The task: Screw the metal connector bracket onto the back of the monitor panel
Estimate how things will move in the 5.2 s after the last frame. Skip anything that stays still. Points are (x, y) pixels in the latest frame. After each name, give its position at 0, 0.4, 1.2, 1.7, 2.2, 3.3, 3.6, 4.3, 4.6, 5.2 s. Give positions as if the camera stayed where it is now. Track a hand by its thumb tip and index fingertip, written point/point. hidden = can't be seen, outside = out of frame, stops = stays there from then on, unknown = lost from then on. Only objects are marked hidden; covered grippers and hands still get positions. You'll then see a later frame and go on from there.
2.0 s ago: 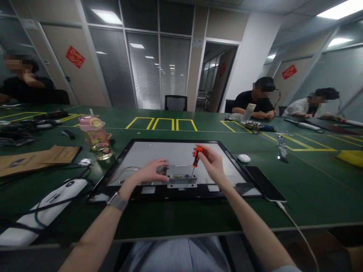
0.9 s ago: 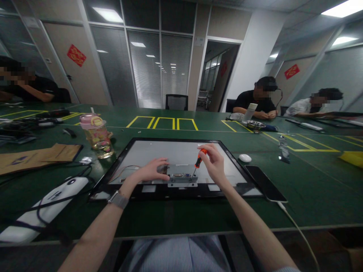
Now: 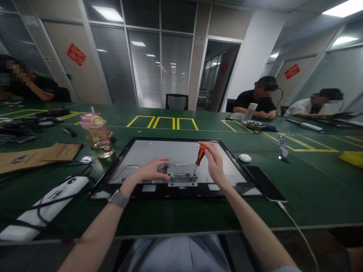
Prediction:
right hand: (206, 150)/(199, 144) (205, 151)/(198, 145) (203, 152)/(197, 147) (202, 153)/(197, 146) (200, 153)/(198, 147) (203, 152)/(200, 151) (203, 151)/(198, 151) (205, 149)/(199, 147) (203, 150)/(200, 147) (202, 151)/(202, 148)

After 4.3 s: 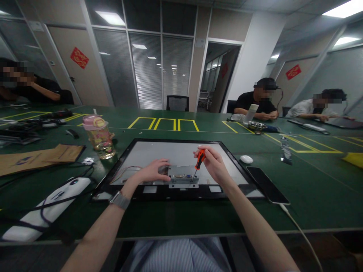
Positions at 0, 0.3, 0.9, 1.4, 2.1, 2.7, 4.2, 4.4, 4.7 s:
orange and black screwdriver: (199, 162) (199, 163) (200, 163) (201, 164) (202, 164) (199, 162) (200, 159) (200, 155) (200, 160)
left hand: (170, 180)/(171, 166) (170, 180)/(171, 166) (170, 180)/(171, 166) (170, 180)/(171, 166) (170, 180)/(171, 166) (170, 180)/(171, 166) (181, 267)/(212, 231) (182, 168)/(199, 158) (175, 165)/(175, 154)

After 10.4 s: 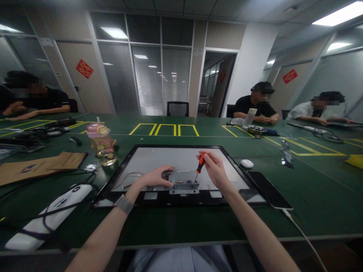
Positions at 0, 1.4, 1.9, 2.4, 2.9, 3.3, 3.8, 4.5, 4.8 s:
right hand: (205, 155)/(200, 153) (205, 155)/(200, 154) (201, 158)/(198, 155) (198, 159)/(198, 151) (201, 159)/(198, 150) (204, 156)/(201, 149) (201, 158)/(198, 150) (197, 161)/(197, 149) (195, 163)/(196, 150)

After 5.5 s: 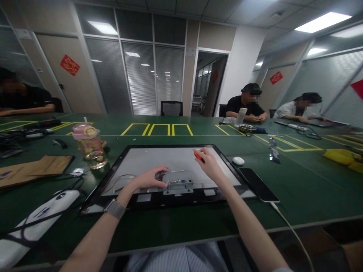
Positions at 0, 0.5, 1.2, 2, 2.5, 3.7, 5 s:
orange and black screwdriver: (202, 160) (202, 168) hidden hidden hidden hidden (209, 171)
metal connector bracket: (178, 182) (178, 182) (179, 181) (177, 173) (178, 173) (178, 182) (178, 182)
left hand: (166, 187)/(169, 172) (165, 189)/(168, 170) (164, 188)/(166, 171) (166, 175)/(168, 166) (167, 176)/(168, 165) (165, 189)/(166, 173) (170, 188)/(174, 171)
right hand: (197, 158)/(192, 150) (199, 168)/(196, 166) (192, 186)/(186, 169) (189, 175)/(185, 165) (188, 176)/(185, 165) (192, 188)/(187, 171) (189, 187)/(183, 176)

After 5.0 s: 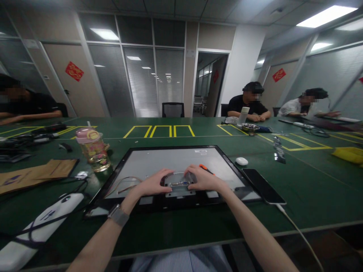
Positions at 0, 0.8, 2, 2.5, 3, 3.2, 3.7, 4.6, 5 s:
orange and black screwdriver: (210, 172) (210, 172) (207, 172) (206, 159) (203, 158) (202, 156) (201, 157) (160, 165) (164, 169)
left hand: (172, 190)/(176, 173) (171, 190)/(180, 177) (183, 189)/(189, 186) (185, 194)/(190, 193) (185, 190)/(191, 191) (186, 190)/(191, 191) (184, 182)/(188, 180) (157, 159)/(153, 150) (164, 165)/(162, 155)
right hand: (191, 189)/(185, 178) (189, 188)/(183, 179) (202, 170)/(206, 170) (202, 159)/(205, 160) (199, 157)/(201, 157) (197, 155)/(200, 156) (197, 155)/(197, 157) (188, 164)/(187, 171) (186, 167)/(187, 173)

